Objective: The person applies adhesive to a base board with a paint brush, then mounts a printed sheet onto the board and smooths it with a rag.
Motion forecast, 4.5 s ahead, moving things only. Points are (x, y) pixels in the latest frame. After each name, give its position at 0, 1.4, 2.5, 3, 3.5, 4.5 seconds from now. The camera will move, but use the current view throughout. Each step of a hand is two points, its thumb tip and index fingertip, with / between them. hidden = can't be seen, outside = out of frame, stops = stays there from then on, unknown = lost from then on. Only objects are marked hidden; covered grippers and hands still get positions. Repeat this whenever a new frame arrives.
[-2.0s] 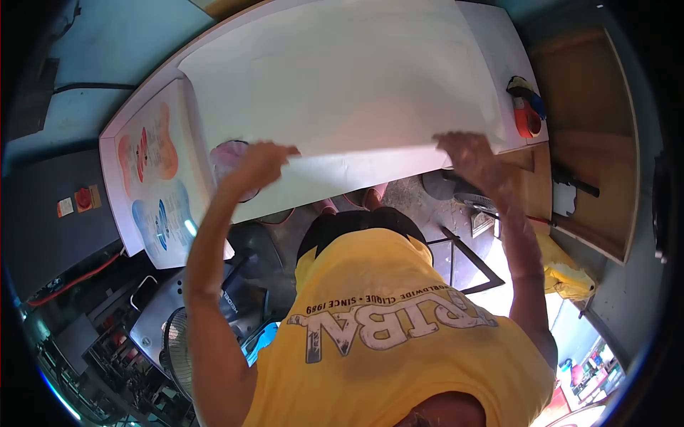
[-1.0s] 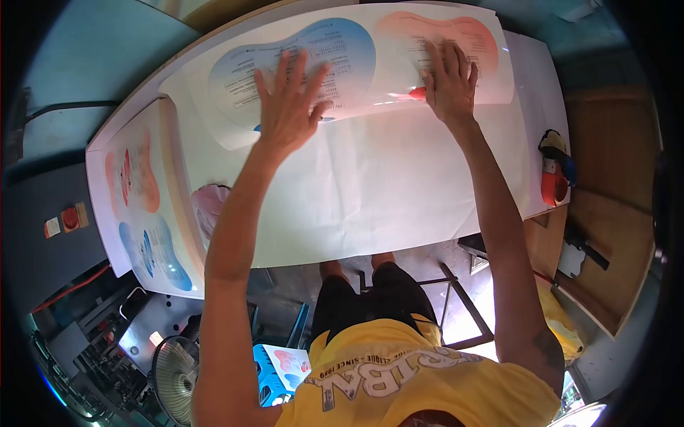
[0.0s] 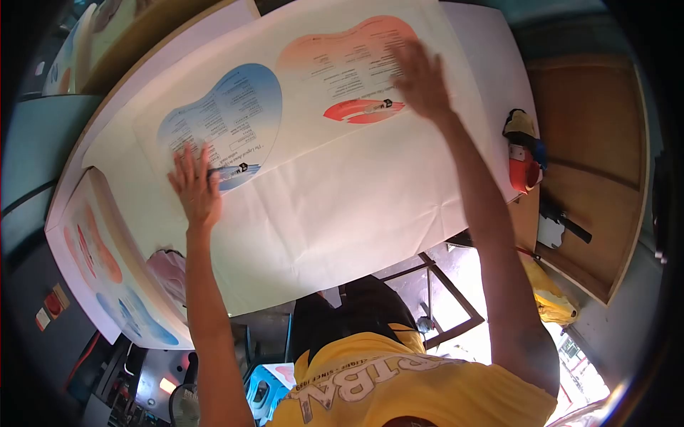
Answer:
large folded printed sheet with white back: (291, 107) (274, 125) (268, 219) (282, 176) (275, 177) (336, 200)
left hand: (216, 169)/(204, 145) (131, 218)/(125, 209) (107, 239)/(114, 248) (150, 164)/(138, 155) (189, 277)/(172, 257) (223, 276)/(210, 256)
right hand: (390, 75)/(393, 45) (469, 75)/(460, 66) (318, 237)/(330, 214) (300, 273)/(308, 253) (312, 279)/(320, 261) (323, 289)/(339, 271)

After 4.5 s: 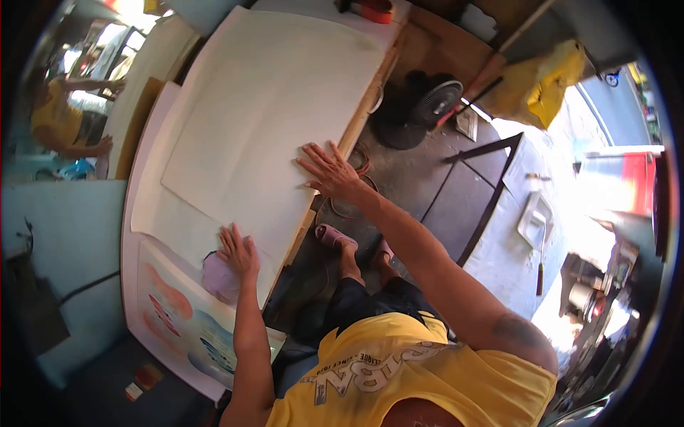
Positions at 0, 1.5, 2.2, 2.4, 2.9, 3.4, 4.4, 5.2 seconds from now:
large folded printed sheet with white back: (262, 123) (287, 115) stops
small white paint roller: (543, 243) (567, 253) (548, 256) (549, 254) (546, 251) (558, 256) stops
right hand: (306, 185)/(298, 158) (550, 281)/(553, 280) (537, 279)/(530, 284) (538, 277)/(532, 282) (536, 277)/(526, 281) (542, 281)/(542, 283) (540, 285)/(547, 281) (554, 279)/(550, 283)

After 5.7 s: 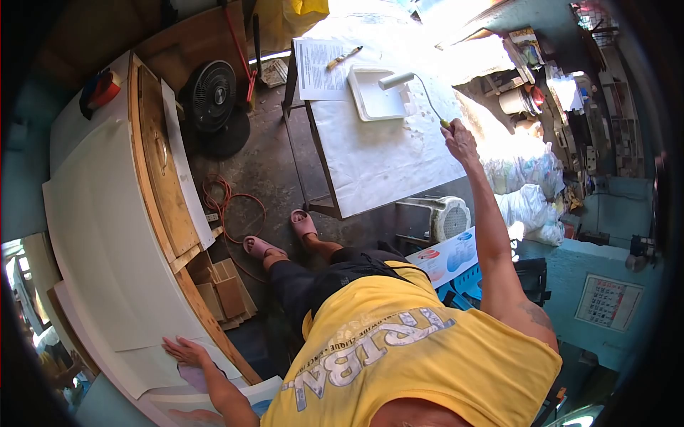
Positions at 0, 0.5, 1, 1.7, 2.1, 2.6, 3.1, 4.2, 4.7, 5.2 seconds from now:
small white paint roller: (425, 94) (407, 102) (398, 99) (367, 104) (164, 244) (107, 257) (120, 241) (98, 237) (111, 213) (116, 206)
left hand: (175, 337)/(160, 337) (175, 336)/(160, 337) (175, 336)/(160, 337) (178, 337)/(161, 339) (176, 341)/(162, 341) (176, 343)/(161, 342) (176, 341)/(161, 338) (176, 340)/(161, 338) (151, 325)/(138, 323) (125, 273)/(104, 259)
right hand: (442, 128)/(449, 128) (430, 131)/(424, 140) (424, 138)/(414, 149) (404, 136)/(398, 149) (208, 248)/(208, 240) (121, 253)/(119, 243) (134, 236)/(132, 229) (110, 230)/(108, 222) (129, 204)/(124, 200) (140, 198)/(131, 194)

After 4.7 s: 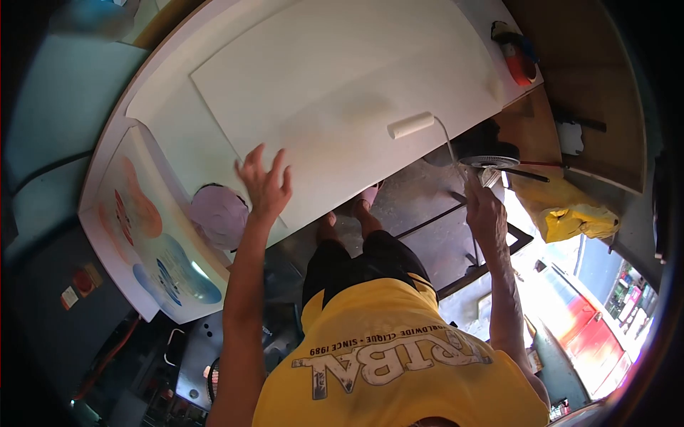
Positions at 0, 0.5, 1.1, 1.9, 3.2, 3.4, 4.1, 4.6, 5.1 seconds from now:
small white paint roller: (448, 139) (453, 144) (454, 144) (485, 243) (512, 321) (524, 307) (364, 127) (373, 141) (383, 162)
left hand: (288, 169)/(285, 149) (345, 117)/(362, 85) (337, 126)/(362, 89) (372, 124)/(407, 134) (491, 280)/(495, 278) (490, 285)/(495, 281) (248, 180)/(235, 160) (251, 176)/(238, 155) (249, 177)/(243, 158)
right hand: (470, 191)/(471, 178) (471, 199)/(473, 184) (471, 198)/(473, 183) (461, 286)/(470, 275) (486, 346)/(495, 341) (498, 336)/(505, 329) (387, 176)/(385, 159) (397, 187)/(394, 170) (409, 222)/(406, 204)

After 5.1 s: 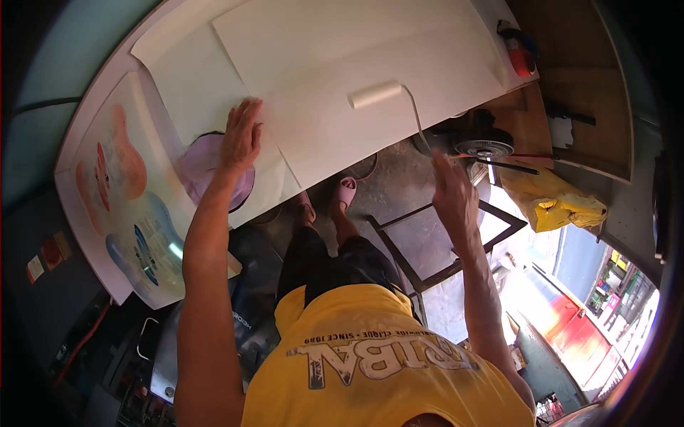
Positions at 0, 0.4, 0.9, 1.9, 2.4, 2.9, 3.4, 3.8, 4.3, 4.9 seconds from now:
small white paint roller: (415, 109) (388, 71) (369, 76) (331, 90) (379, 183) (298, 101) (305, 99) (317, 120) (340, 149) (302, 104)
left hand: (260, 124)/(259, 100) (258, 124)/(256, 101) (254, 124)/(254, 100) (245, 101)/(249, 81) (242, 100)/(249, 80) (239, 103)/(243, 78) stops
right hand: (438, 172)/(437, 151) (410, 115)/(410, 102) (396, 118)/(392, 102) (361, 135)/(356, 118) (401, 238)/(397, 218) (331, 153)/(323, 130) (333, 146)/(330, 128) (348, 177)/(341, 154) (367, 222)/(361, 197) (331, 160)/(325, 135)

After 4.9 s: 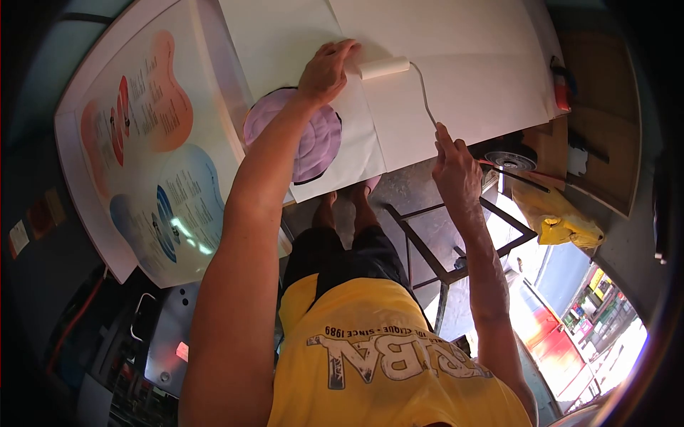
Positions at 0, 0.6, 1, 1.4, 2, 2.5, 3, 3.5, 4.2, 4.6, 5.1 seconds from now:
small white paint roller: (423, 88) (431, 121) (444, 197) (477, 115) (476, 183) (506, 90) (530, 153) (497, 176) (529, 144) (523, 80) (522, 120)
left hand: (337, 64)/(353, 41) (334, 63)/(356, 40) (337, 62)/(357, 42) (345, 61)/(360, 41) (344, 59)/(361, 41) (345, 60)/(364, 42) (348, 60)/(363, 42) (349, 59)/(360, 41) (379, 36)/(391, 14) (453, 24)/(469, 20) (450, 25)/(468, 22)
right hand: (440, 150)/(441, 125) (446, 186)/(446, 161) (454, 252)/(457, 233) (486, 166)/(486, 149) (482, 233)/(485, 218) (513, 130)/(513, 116) (535, 201)/(540, 184) (505, 222)/(508, 203) (532, 192)/(536, 179) (533, 120)/(531, 106) (533, 166)/(533, 147)

